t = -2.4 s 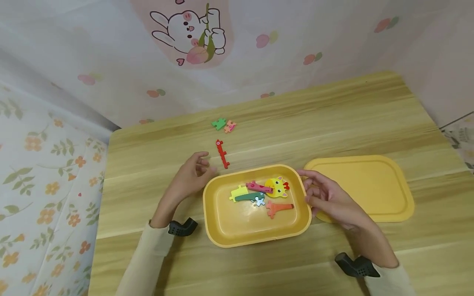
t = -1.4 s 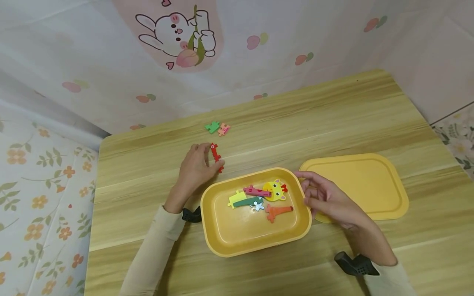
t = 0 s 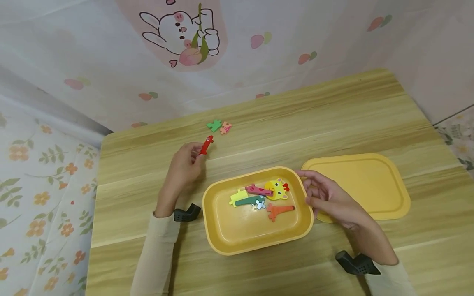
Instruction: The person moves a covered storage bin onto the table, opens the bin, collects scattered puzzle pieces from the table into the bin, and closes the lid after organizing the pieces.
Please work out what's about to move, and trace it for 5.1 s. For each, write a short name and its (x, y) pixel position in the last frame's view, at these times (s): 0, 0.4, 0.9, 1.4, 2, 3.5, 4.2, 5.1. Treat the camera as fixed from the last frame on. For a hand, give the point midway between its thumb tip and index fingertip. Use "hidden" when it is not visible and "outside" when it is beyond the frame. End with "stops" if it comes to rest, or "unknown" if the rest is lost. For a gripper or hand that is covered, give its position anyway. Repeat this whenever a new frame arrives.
long red puzzle piece: (206, 146) (206, 149) (218, 164) (235, 181) (243, 194) stops
left hand: (205, 152) (207, 154) (219, 169) (236, 187) (241, 198) (221, 151) (215, 128) (221, 126)

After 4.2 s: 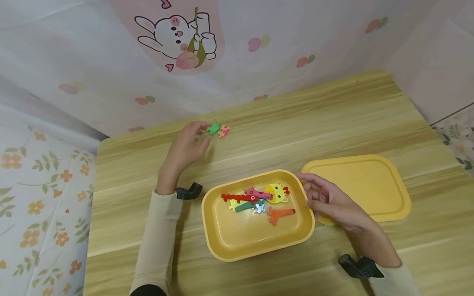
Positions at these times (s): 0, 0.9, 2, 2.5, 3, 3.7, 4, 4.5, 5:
light green puzzle piece: (213, 129) (215, 130) (207, 133) (204, 136) (206, 140) (208, 150) (213, 155) (219, 169) (230, 180)
left hand: (213, 131) (219, 130) (213, 132) (210, 135) (211, 140) (210, 148) (215, 153) (221, 169) (232, 182)

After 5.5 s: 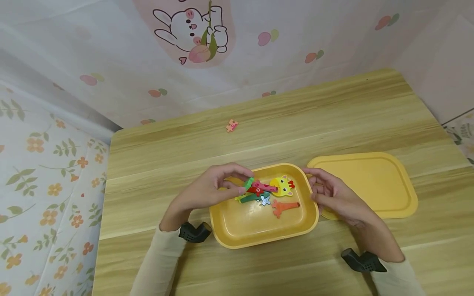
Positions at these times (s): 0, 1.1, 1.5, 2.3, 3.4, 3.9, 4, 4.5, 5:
light green puzzle piece: (249, 183) (261, 222) stops
left hand: (251, 186) (257, 186) (250, 172) (234, 146) (230, 126) (233, 120) (234, 119) (237, 118) (239, 126)

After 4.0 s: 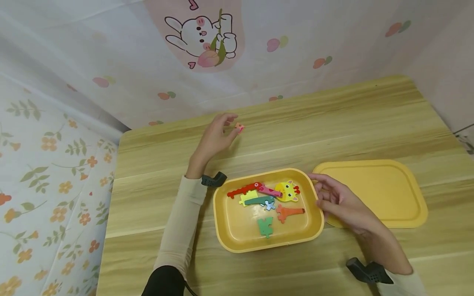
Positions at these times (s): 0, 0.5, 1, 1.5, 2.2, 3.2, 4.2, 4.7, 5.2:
small pink puzzle piece: (240, 127) (239, 127) (239, 129) (239, 130) (236, 126) (234, 129) (243, 152) (246, 175) (246, 182)
left hand: (241, 123) (243, 122) (245, 130) (246, 130) (242, 125) (240, 129) (248, 156) (250, 177) (249, 185)

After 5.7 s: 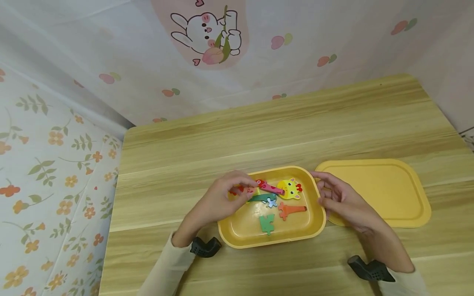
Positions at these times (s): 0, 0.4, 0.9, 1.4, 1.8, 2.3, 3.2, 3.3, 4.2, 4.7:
small pink puzzle piece: (251, 190) (253, 198) (252, 212) stops
left hand: (257, 193) (259, 199) (241, 194) (222, 190) (224, 196) stops
right hand: (315, 188) (315, 188) (315, 188) (315, 188) (315, 188) (321, 185) (384, 178) (390, 180) (426, 191) (434, 191)

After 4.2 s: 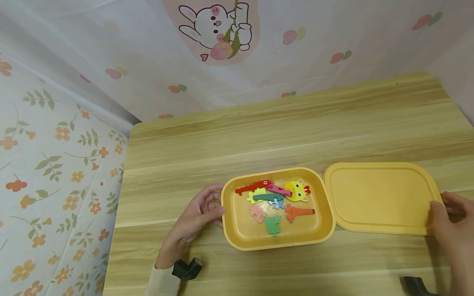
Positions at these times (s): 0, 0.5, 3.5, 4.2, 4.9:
yellow bin lid: (384, 198) (384, 198) (394, 206) (331, 204) (283, 205)
right hand: (443, 197) (452, 198) (453, 181) (384, 175) (333, 177)

